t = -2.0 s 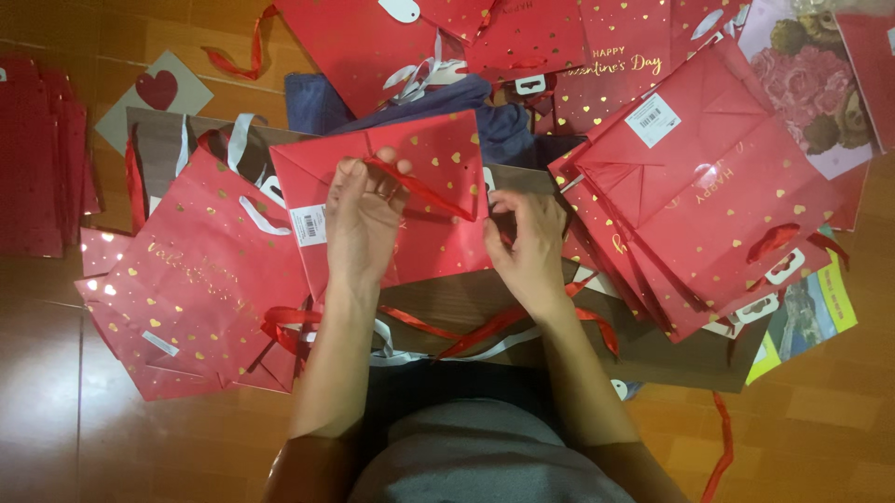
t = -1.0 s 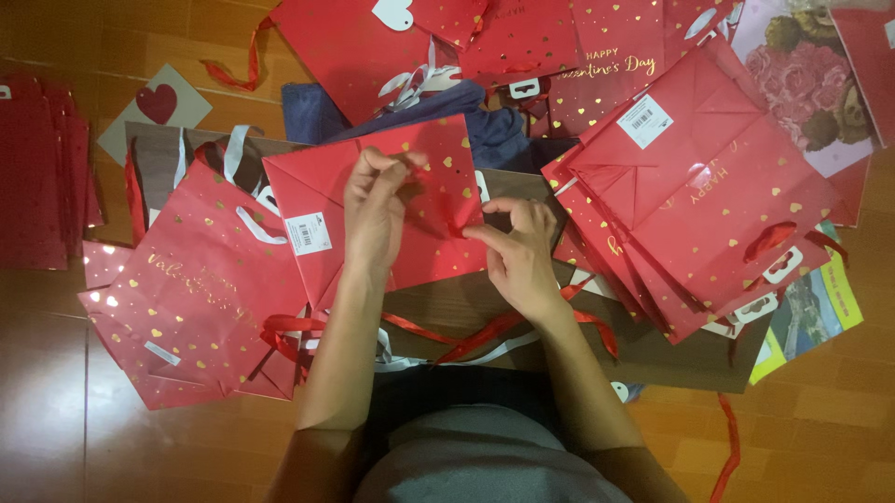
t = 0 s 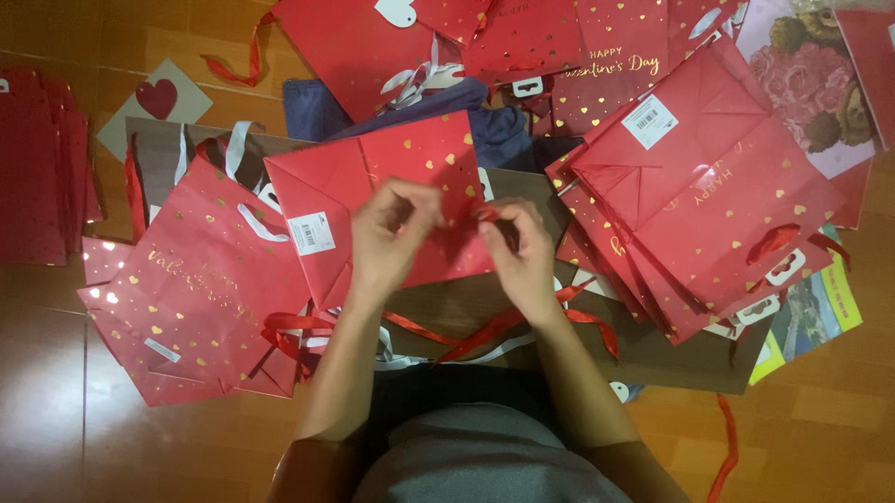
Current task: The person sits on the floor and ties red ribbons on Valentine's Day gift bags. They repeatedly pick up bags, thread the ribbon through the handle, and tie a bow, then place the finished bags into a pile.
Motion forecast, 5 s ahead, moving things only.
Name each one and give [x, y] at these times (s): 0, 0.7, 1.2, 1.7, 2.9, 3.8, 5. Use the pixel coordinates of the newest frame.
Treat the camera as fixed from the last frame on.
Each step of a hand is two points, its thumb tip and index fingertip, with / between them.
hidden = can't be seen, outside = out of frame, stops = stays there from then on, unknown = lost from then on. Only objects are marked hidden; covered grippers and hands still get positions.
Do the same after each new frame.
red Valentine's gift bag with gold hearts: [380, 208] [411, 224] [413, 232] stops
red satin ribbon: [461, 224] [479, 207] [471, 250] [485, 230] [477, 229] [479, 228] [498, 215]
left hand: [435, 201]/[437, 202] [485, 225]/[484, 226] [455, 203]/[468, 208] [475, 216]/[478, 233] [462, 208]/[466, 225] [462, 197]/[472, 215] [478, 213]/[474, 211]
right hand: [480, 228]/[485, 220] [484, 249]/[494, 243] [507, 236]/[511, 217] [505, 229]/[513, 193] [495, 228]/[490, 204] [501, 215]/[496, 202] [559, 196]/[561, 182]

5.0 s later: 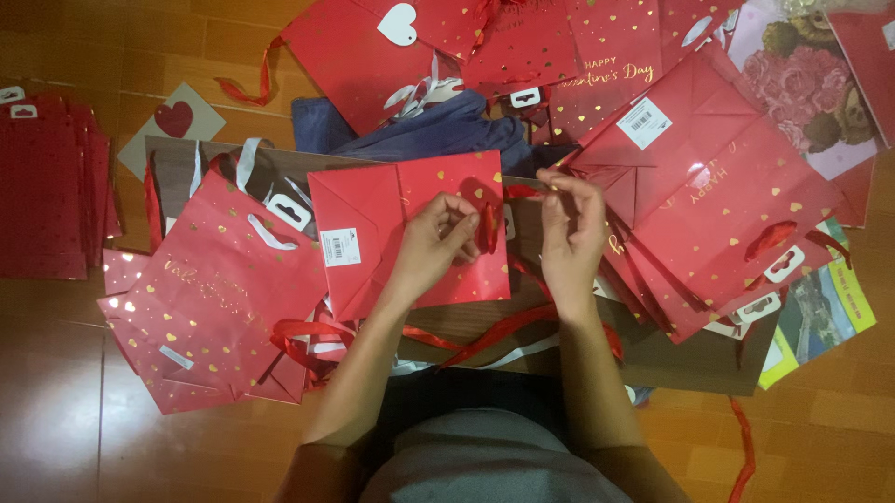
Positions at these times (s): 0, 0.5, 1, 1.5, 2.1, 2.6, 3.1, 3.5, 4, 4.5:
red Valentine's gift bag with gold hearts: [408, 235] [407, 231] [413, 247] [407, 238] [409, 205] [398, 186] [391, 189] stops
red satin ribbon: [492, 218] [490, 223] [498, 234] [538, 163] [546, 162] [510, 251] stops
red satin ribbon: [496, 331] [496, 331] [496, 331] [496, 331] [496, 331] [496, 331] [476, 329] [475, 330] stops
left hand: [473, 216]/[470, 215] [465, 207]/[459, 160] [470, 193]/[465, 170] [431, 240]/[441, 228] [445, 273]/[457, 275] [458, 279]/[451, 262] [453, 265]/[452, 253] [455, 267]/[454, 255] stops
right hand: [551, 197]/[553, 184] [529, 211]/[528, 197] [527, 220]/[541, 183] [555, 218]/[559, 173] [568, 216]/[550, 176] [492, 272]/[506, 256] [490, 301]/[495, 287] [485, 303]/[496, 291] [482, 320]/[490, 305] [481, 323]/[489, 313]

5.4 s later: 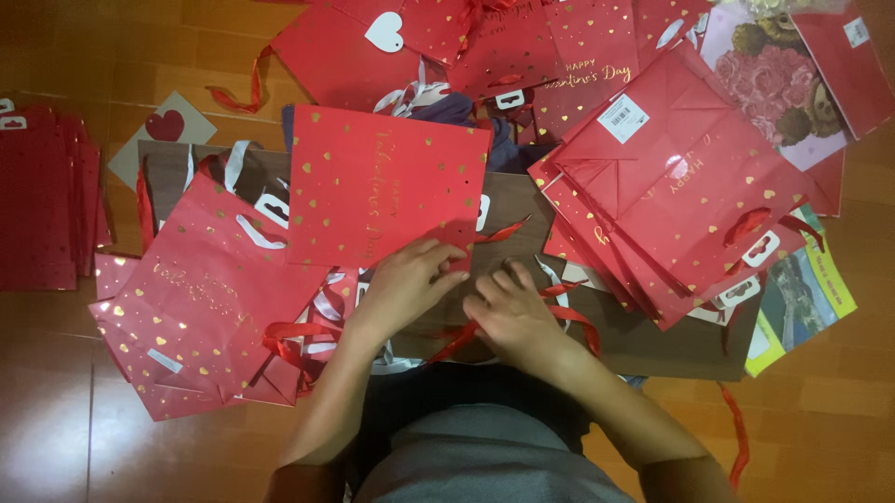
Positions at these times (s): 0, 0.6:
red satin ribbon: [467, 333] [500, 257]
left hand: [465, 277]/[457, 258] [478, 275]/[483, 243]
right hand: [478, 330]/[475, 312] [516, 255]/[519, 245]

